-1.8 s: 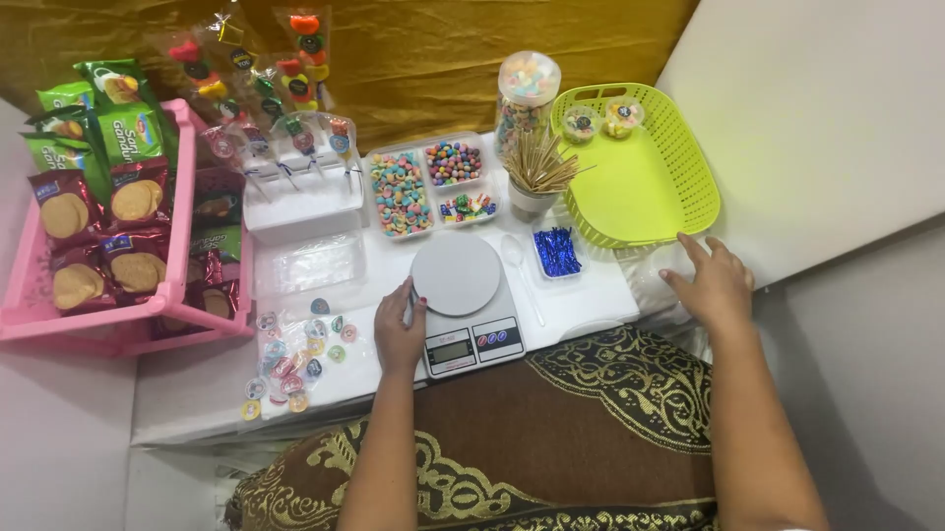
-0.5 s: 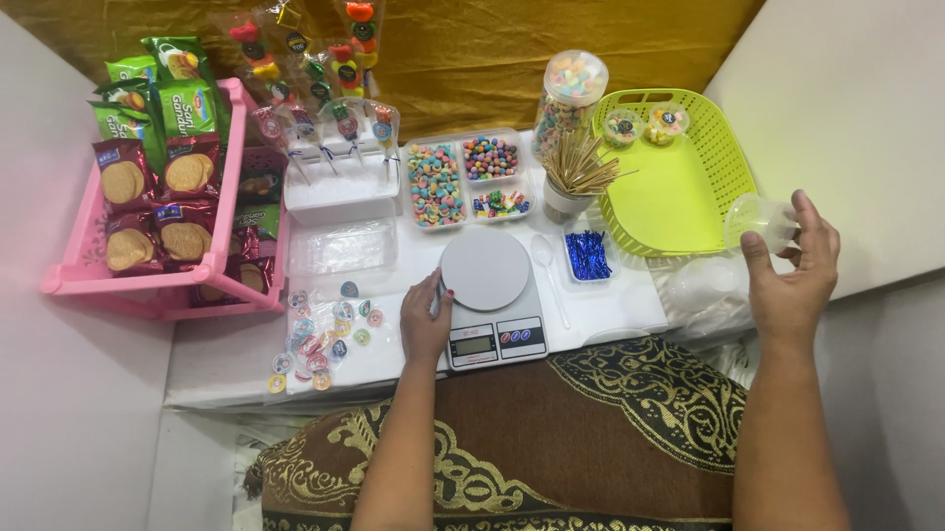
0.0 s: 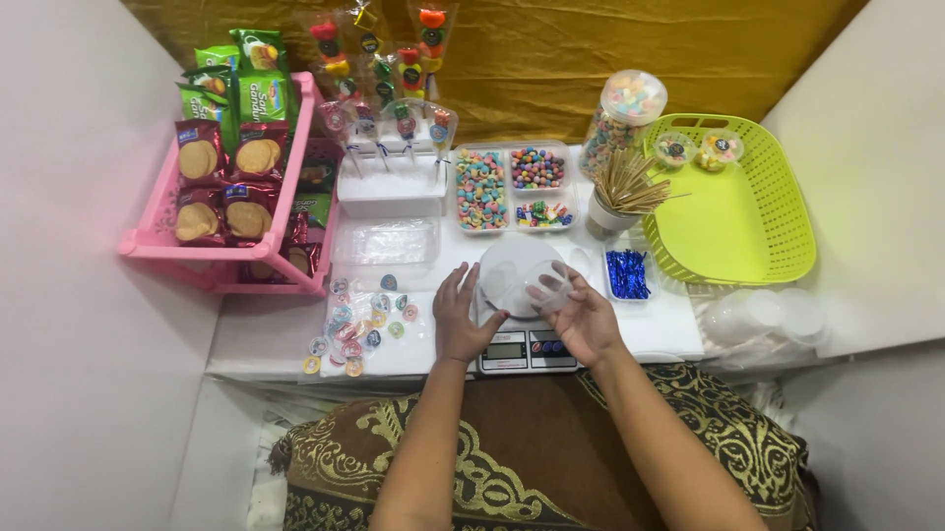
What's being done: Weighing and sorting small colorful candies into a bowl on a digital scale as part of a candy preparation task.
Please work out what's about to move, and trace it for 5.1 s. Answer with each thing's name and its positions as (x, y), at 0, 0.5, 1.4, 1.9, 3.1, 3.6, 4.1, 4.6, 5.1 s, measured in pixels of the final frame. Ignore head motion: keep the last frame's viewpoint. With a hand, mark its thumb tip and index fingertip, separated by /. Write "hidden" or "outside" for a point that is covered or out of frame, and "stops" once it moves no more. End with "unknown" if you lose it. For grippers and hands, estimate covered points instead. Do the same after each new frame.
small clear plastic cup with lid: (548, 286) (526, 292) (523, 286) stops
clear plastic spoon: (582, 265) (582, 265) (582, 265) (582, 265) (591, 271) (589, 263) (550, 224) (503, 207) (502, 208)
left hand: (510, 312)/(476, 264) (474, 289)/(467, 262) (486, 293)/(457, 262) (489, 293)/(458, 260) (473, 291)/(455, 263) (475, 293)/(452, 263) (466, 288)/(453, 263) stops
right hand: (573, 295)/(560, 263) (531, 292)/(541, 262) (694, 234)/(695, 222) (600, 308)/(604, 312) (621, 275)/(622, 274) (621, 277)/(613, 265) (585, 233)/(576, 228) (538, 209)/(531, 209) (536, 208)/(529, 207)

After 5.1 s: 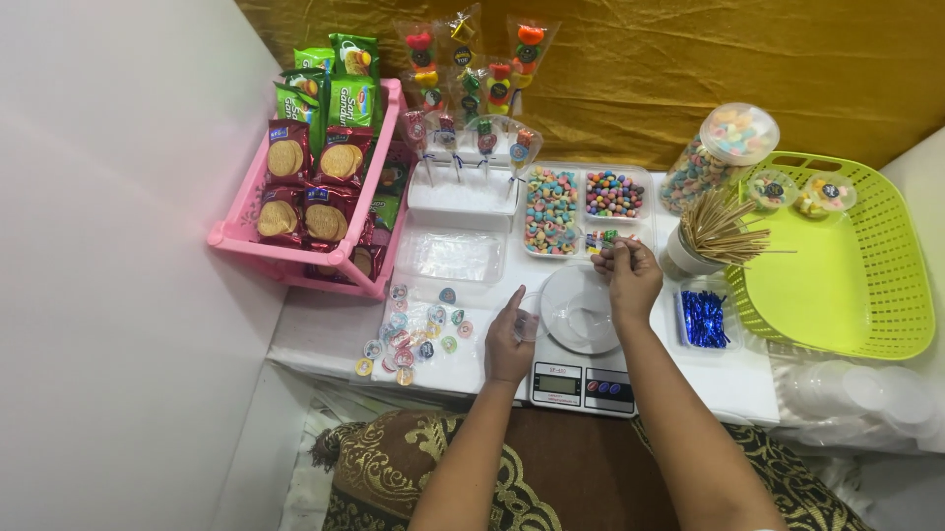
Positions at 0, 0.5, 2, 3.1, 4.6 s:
clear plastic spoon: (582, 239) (581, 221) (615, 292) (589, 240) (580, 230)
right hand: (621, 245)/(612, 242) (612, 229)/(607, 227) (690, 271)/(679, 270) (635, 233)/(625, 231) (637, 230)/(629, 228)

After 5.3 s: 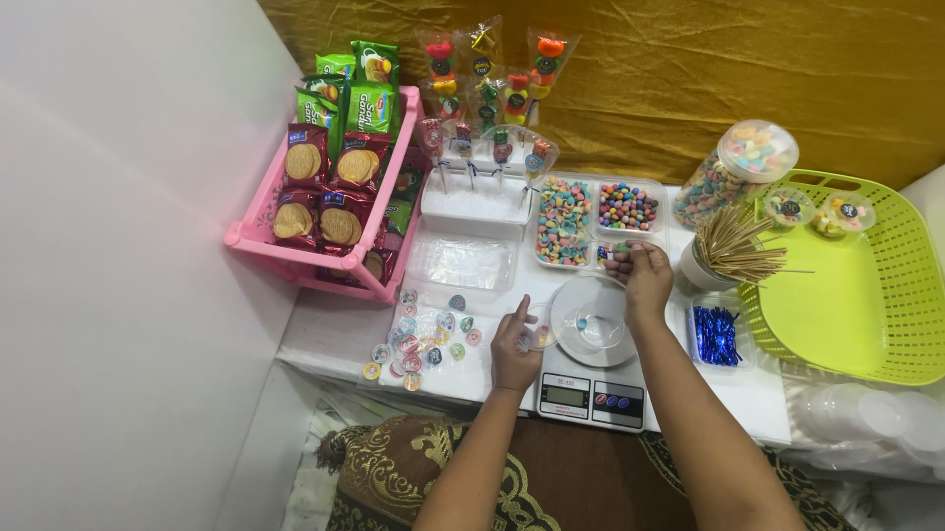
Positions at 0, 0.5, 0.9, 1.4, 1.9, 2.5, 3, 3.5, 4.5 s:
clear plastic spoon: (591, 246) (592, 249) (590, 249) (593, 264) (634, 285) (620, 263) (593, 230) (593, 241) (629, 291)
right hand: (640, 247)/(632, 243) (651, 249)/(642, 245) (645, 249)/(637, 243) (652, 251)/(643, 247) (700, 276)/(689, 276) (669, 264)/(656, 260) (630, 233)/(622, 231) (643, 241)/(634, 236) (698, 282)/(686, 284)

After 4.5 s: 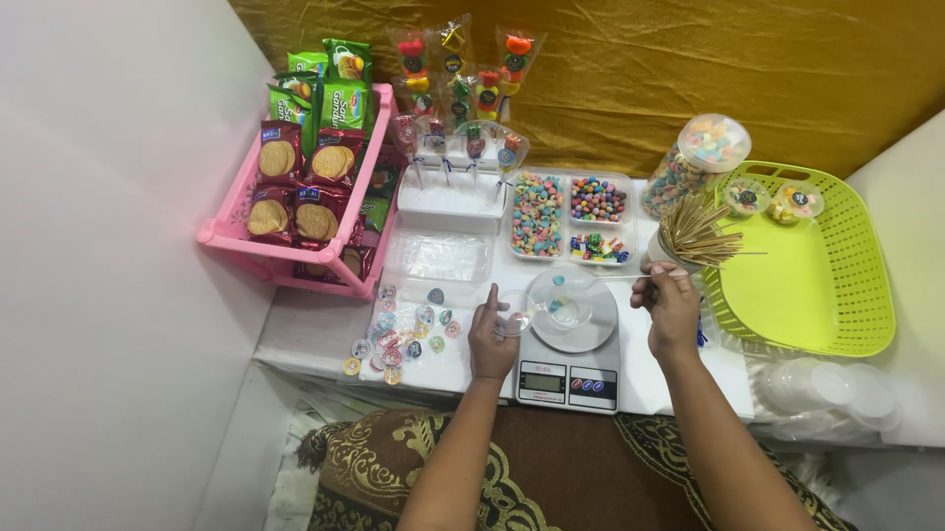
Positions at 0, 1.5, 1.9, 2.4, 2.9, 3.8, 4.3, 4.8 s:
clear plastic spoon: (598, 277) (561, 227) (562, 237) (571, 257) (599, 282) (598, 256) (552, 214) (557, 213)
right hand: (661, 266)/(650, 269) (596, 224)/(587, 224) (609, 234)/(600, 232) (628, 246)/(619, 243) (659, 269)/(649, 271) (643, 255)/(630, 257) (576, 213)/(573, 214) (586, 211)/(577, 211)

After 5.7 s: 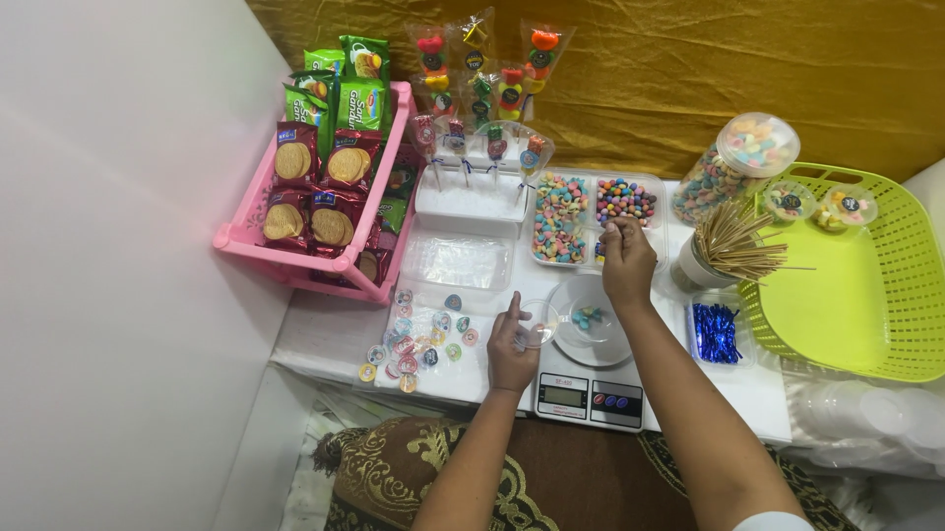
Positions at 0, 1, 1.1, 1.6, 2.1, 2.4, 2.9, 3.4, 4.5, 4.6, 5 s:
clear plastic spoon: (585, 226) (591, 241) (591, 242) (639, 296) (646, 268) (598, 228) (592, 225) (590, 229) (607, 243) (620, 252) (635, 301)
right hand: (614, 223)/(606, 225) (653, 239)/(643, 235) (653, 241)/(644, 237) (710, 289)/(696, 289) (700, 267)/(683, 270) (644, 226)/(634, 227) (637, 221)/(628, 221) (645, 225)/(636, 222) (677, 239)/(666, 237) (689, 246)/(676, 244) (695, 280)/(682, 286)

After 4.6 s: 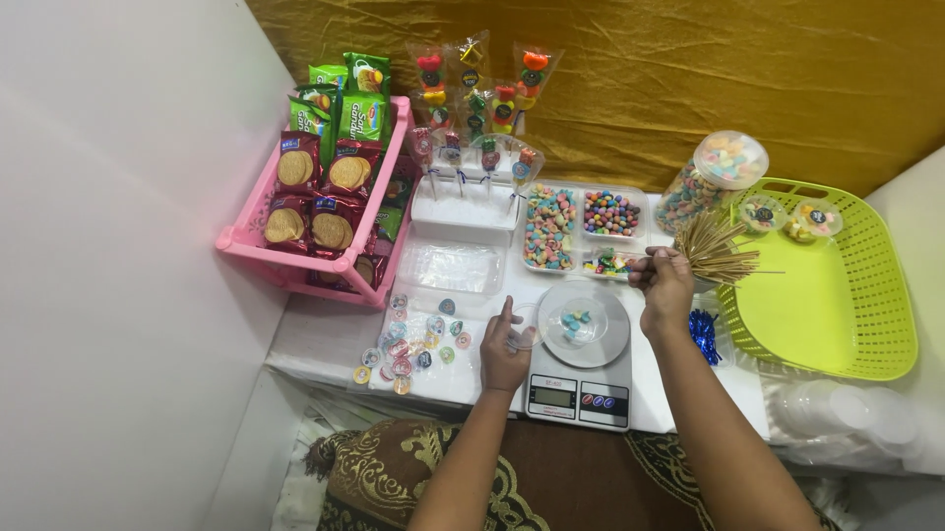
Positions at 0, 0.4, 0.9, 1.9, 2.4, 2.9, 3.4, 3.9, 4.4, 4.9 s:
clear plastic spoon: (602, 257) (616, 301) (620, 256) (579, 245) (581, 253) (615, 274) (604, 304) (613, 254) (576, 233) (575, 240)
right hand: (665, 251)/(654, 249) (670, 281)/(659, 287) (672, 252)/(658, 253) (629, 241)/(621, 239) (638, 251)/(629, 247) (679, 263)/(667, 265) (651, 279)/(641, 287) (660, 248)/(644, 251) (610, 233)/(600, 234) (615, 239)/(608, 237)

